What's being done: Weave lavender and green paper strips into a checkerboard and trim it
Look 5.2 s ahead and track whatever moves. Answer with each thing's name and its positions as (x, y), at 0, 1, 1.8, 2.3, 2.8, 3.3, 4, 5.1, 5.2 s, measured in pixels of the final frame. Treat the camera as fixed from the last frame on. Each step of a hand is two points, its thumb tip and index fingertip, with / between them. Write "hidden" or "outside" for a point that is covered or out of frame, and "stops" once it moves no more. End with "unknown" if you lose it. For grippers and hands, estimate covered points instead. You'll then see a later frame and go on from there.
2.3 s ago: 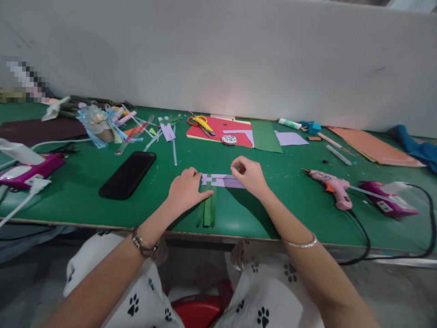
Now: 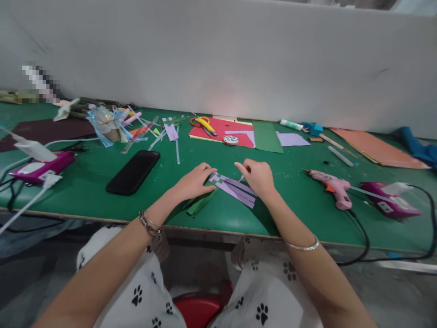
pink hot glue gun: (334, 184) (334, 184) (291, 169) (265, 161) (246, 165) (245, 165) (294, 157) (299, 158) (299, 158)
left hand: (214, 187)/(217, 173) (224, 168)/(226, 174) (211, 161)/(212, 172) (203, 158)/(201, 167) (201, 155)/(200, 166) (202, 156)/(200, 166) (213, 159)/(217, 168) (249, 200)/(246, 199) (248, 199)/(246, 199)
right hand: (235, 166)/(244, 176) (234, 177)/(232, 165) unknown

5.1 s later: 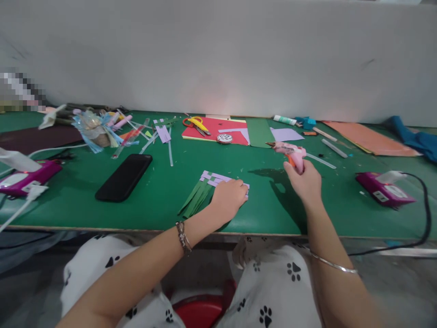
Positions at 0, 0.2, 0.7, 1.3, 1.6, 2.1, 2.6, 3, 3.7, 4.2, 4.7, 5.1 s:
lavender and green woven paper strips: (213, 181) (212, 182) (212, 181) (212, 182) (208, 179) (207, 179) (203, 178) stops
pink hot glue gun: (292, 152) (291, 152) (291, 153) (291, 153) (290, 154) (272, 156) (233, 165) (229, 166) (235, 164) (293, 158) (298, 163) (297, 169)
left hand: (245, 198)/(242, 198) (244, 197)/(242, 197) (249, 199)/(244, 196) (239, 194)/(241, 193) (228, 187)/(237, 180) (188, 161)/(194, 150) (179, 159)/(182, 148) (177, 159)/(179, 148) (183, 159)/(186, 148) (190, 167)/(196, 172) (202, 191)/(204, 181) (203, 196)/(200, 177)
right hand: (285, 163)/(294, 171) (284, 163)/(294, 171) (284, 164)/(293, 172) (284, 165)/(294, 172) (284, 165)/(293, 172) (268, 169)/(278, 174) (235, 177)/(241, 173) (233, 178)/(237, 172) (238, 177)/(243, 171) (286, 170)/(296, 177) (290, 172)/(298, 176) (290, 177)/(303, 177)

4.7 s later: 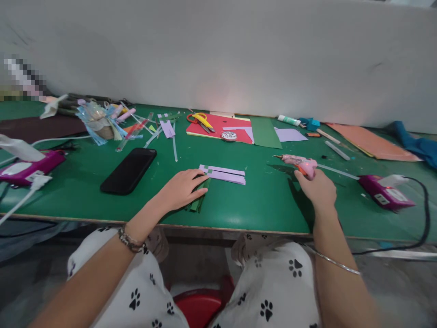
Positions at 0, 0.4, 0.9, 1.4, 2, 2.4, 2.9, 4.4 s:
lavender and green woven paper strips: (210, 173) (209, 173) (209, 173) (208, 174) (208, 173) (212, 170) (205, 159) (198, 164)
pink hot glue gun: (302, 164) (301, 169) (303, 173) stops
left hand: (207, 188)/(209, 178) (208, 192)/(205, 173) (201, 182)/(204, 167) (199, 183)/(203, 167) (205, 180)/(201, 169) (205, 173)/(203, 174) (196, 157)/(195, 160) (189, 157)/(193, 165)
right hand: (294, 173)/(302, 176) (294, 177)/(306, 177) (266, 169)/(285, 154) (199, 178)/(213, 166) (214, 177)/(217, 173) (218, 173)/(218, 175) (210, 166)/(223, 176) (202, 177)/(212, 189)

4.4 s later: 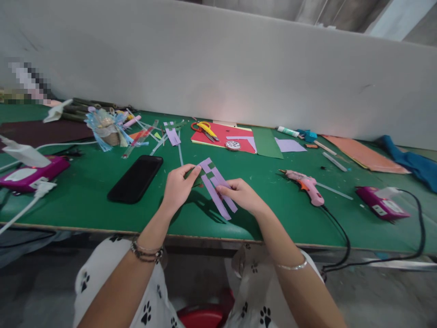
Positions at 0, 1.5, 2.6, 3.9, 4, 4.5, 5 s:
lavender and green woven paper strips: (208, 174) (214, 179) (214, 177) (218, 166) (214, 168) (205, 169) (211, 181)
left hand: (200, 167)/(203, 175) (215, 182)/(213, 181) (211, 185)/(208, 178) (227, 183)/(220, 167) (229, 182)/(224, 169) (203, 171)/(202, 185) (219, 190)/(221, 178)
right hand: (214, 187)/(221, 199) (219, 179)/(216, 183) (222, 183)/(222, 188) (226, 176)/(225, 179) (220, 179)/(219, 182) (200, 193)/(208, 179) (221, 182)/(219, 183)

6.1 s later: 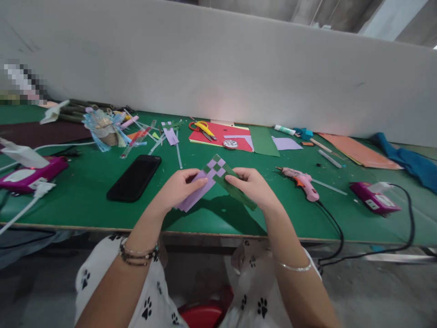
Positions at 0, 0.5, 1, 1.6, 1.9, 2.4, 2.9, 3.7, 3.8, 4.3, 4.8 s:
left hand: (210, 179)/(206, 186) (211, 179)/(204, 187) (211, 179)/(204, 186) (212, 180)/(206, 187) (212, 180)/(200, 189) (214, 183)/(207, 184) (214, 181)/(213, 185) (211, 171)/(213, 178) (210, 172)/(214, 178) (211, 172)/(213, 179) (208, 170)/(208, 180)
right hand: (224, 177)/(230, 186) (221, 177)/(226, 184) (223, 180)/(225, 183) (222, 178)/(226, 186) (222, 178)/(226, 184) (221, 177)/(227, 185) (221, 175)/(226, 185) (211, 178)/(214, 175) (215, 177)/(214, 174) (225, 174)/(222, 178) (225, 183)/(225, 168)

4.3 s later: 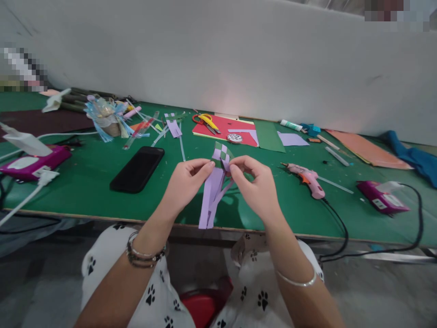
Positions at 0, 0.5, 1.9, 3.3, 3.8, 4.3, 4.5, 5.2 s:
lavender and green woven paper strips: (220, 162) (221, 160) (227, 175) (218, 177) stops
pink hot glue gun: (307, 177) (307, 177) (307, 177) (304, 174) (264, 161) (245, 166) stops
left hand: (216, 164)/(217, 172) (214, 162)/(212, 173) (219, 179)/(216, 180) (216, 167)/(218, 175) (212, 156)/(215, 166) stops
right hand: (231, 167)/(228, 172) (231, 177)/(231, 161) (252, 168)/(251, 162) (306, 182)/(307, 182) (259, 177)/(268, 174) (247, 179)/(251, 172) stops

